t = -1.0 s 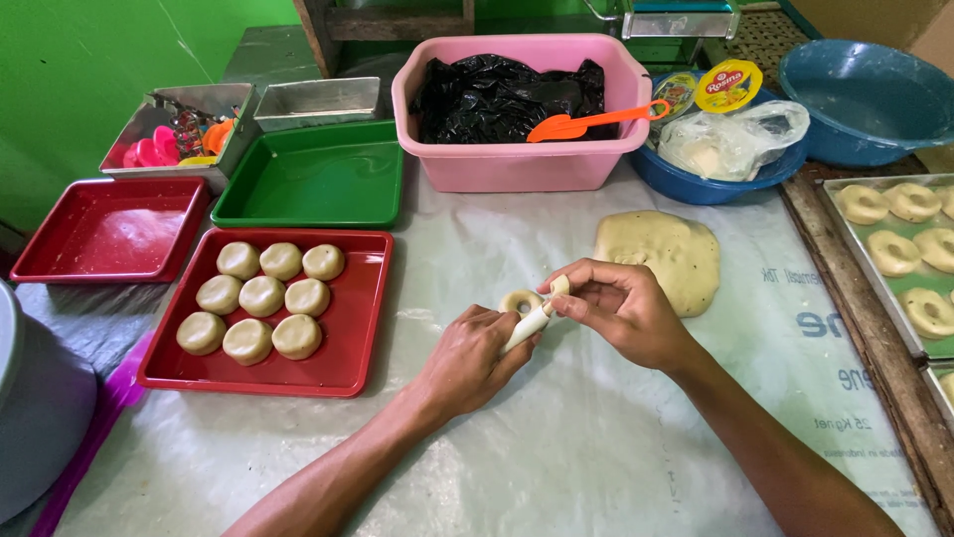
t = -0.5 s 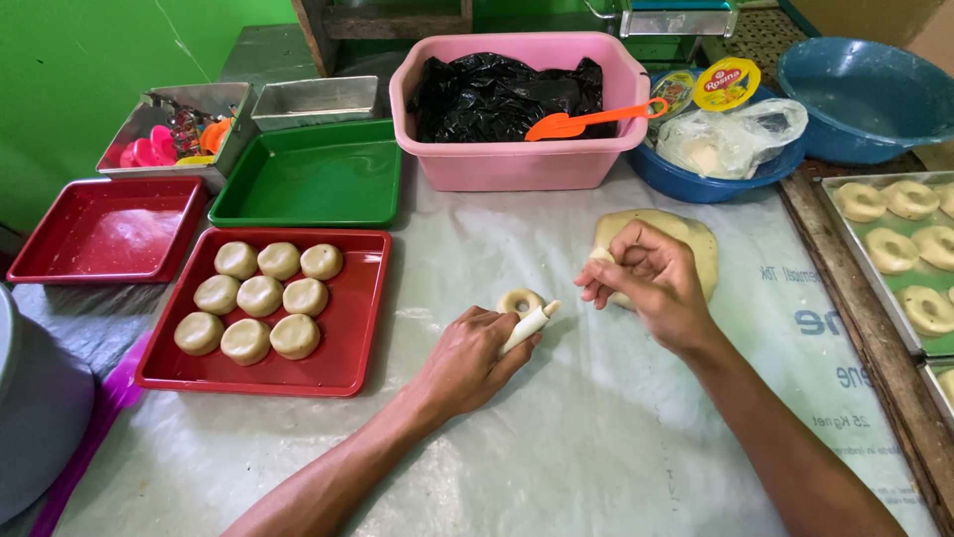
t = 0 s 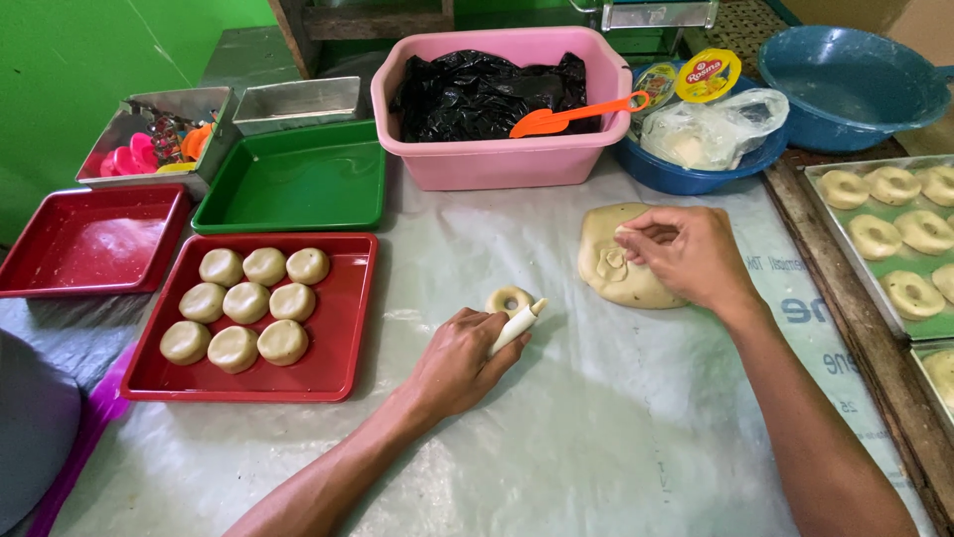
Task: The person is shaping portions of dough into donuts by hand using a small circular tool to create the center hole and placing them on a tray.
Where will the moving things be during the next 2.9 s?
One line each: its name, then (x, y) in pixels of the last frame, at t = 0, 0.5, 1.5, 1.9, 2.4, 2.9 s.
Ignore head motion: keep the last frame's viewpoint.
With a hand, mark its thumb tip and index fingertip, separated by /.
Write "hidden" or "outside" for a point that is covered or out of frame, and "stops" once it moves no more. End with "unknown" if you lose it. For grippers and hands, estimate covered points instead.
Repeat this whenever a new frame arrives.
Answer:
white tube dough cutter: (514, 327) (516, 338) (531, 376) stops
left hand: (523, 340)/(500, 351) (527, 346)/(502, 358) (504, 324)/(497, 300) (504, 332)/(492, 292) stops
right hand: (626, 242)/(624, 231) (619, 257)/(618, 238) (551, 307)/(533, 296) (535, 315)/(516, 305) (532, 314)/(518, 307) (534, 304)/(519, 292)

